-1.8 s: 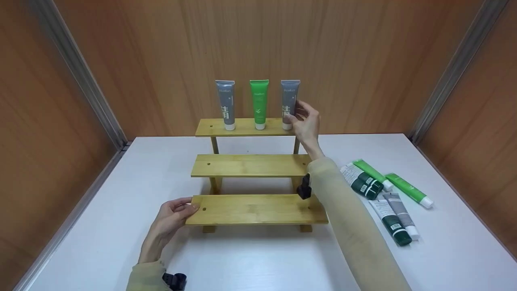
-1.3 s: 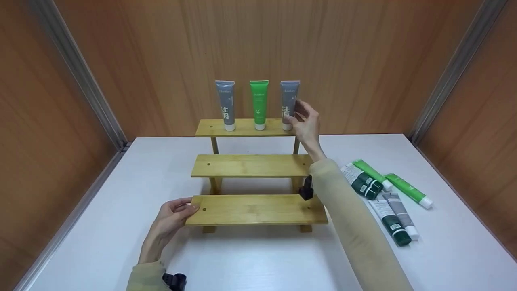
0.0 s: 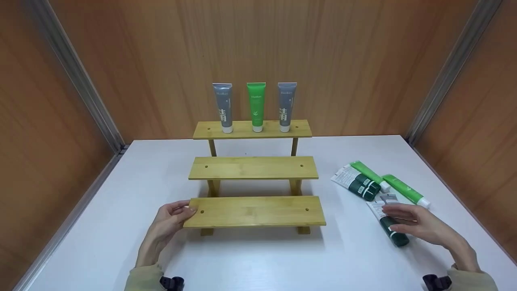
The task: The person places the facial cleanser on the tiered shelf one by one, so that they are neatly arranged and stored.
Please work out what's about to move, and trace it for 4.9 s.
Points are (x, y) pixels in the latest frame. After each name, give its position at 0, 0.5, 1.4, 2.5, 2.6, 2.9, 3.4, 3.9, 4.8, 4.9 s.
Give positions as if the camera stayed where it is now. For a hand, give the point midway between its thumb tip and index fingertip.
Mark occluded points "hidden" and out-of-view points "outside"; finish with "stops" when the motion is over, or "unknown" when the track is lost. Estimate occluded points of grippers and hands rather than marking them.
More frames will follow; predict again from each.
white and dark green cleanser tube: (387, 221) (387, 222) (372, 222) (362, 218) (362, 218) (362, 219) (362, 219) (361, 211) (359, 200) (359, 198)
right hand: (383, 218) (380, 222) (368, 220) (354, 214) (357, 215) (360, 220) (361, 222) (360, 214) (360, 202) (358, 201)

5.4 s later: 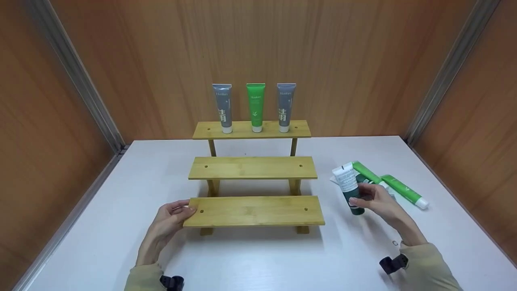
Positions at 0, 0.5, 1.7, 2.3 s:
white and dark green cleanser tube: (350, 190) (343, 180) (311, 153) (287, 149)
right hand: (346, 193) (338, 182) (305, 158) (280, 153)

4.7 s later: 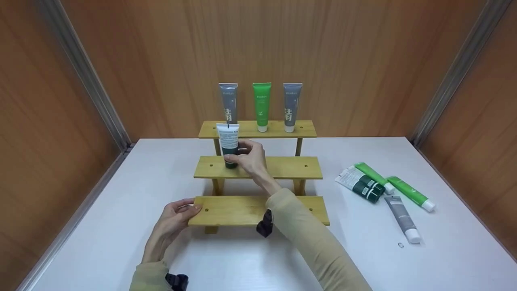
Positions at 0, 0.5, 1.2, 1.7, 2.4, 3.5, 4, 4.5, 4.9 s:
white and dark green cleanser tube: (358, 187) (358, 187) (358, 187) (358, 187) (358, 187) (358, 195) (361, 204) stops
right hand: (223, 150) (223, 150) (279, 155) (355, 176) (357, 193) (362, 200) (365, 204) (360, 205) (360, 206)

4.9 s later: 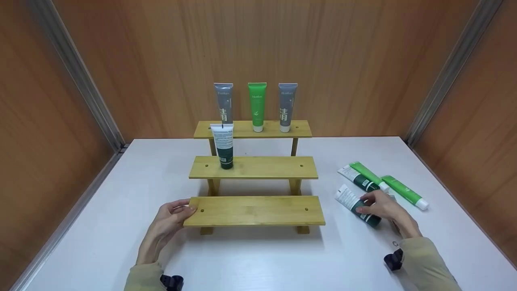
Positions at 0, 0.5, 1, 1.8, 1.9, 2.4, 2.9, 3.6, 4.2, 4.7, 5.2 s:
white and dark green cleanser tube: (358, 206) (358, 206) (356, 201) (350, 187) (349, 185) (345, 178) (338, 169) (320, 154) (301, 150) (287, 148) (272, 147)
right hand: (356, 205) (356, 204) (355, 199) (346, 186) (345, 184) (341, 176) (334, 167) (315, 153) (297, 149) (283, 147) (269, 147)

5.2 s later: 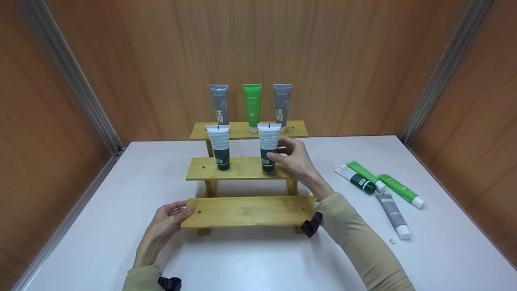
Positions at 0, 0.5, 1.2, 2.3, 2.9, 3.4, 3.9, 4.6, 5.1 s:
white and dark green cleanser tube: (268, 148) (257, 146) stops
right hand: (265, 147) (254, 147) (251, 147) (251, 148) (257, 149) (291, 159) (345, 174) (355, 183) (353, 184)

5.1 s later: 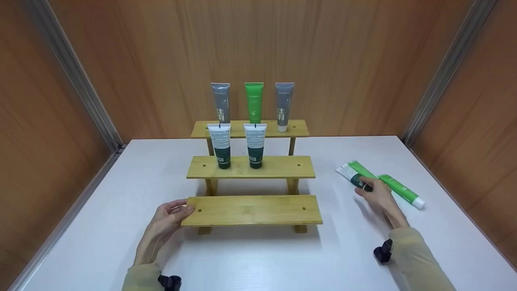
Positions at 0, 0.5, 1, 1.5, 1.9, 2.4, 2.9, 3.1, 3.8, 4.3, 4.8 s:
white and dark green cleanser tube: (355, 178) (355, 178) (355, 184) (355, 191) (355, 197) (355, 197) (355, 197) (355, 197) (353, 193) (352, 190) (349, 183)
right hand: (354, 184) (354, 185) (356, 188) (356, 190) (354, 192) (353, 194) (352, 194) (352, 195) (350, 192) (352, 189) (347, 182)

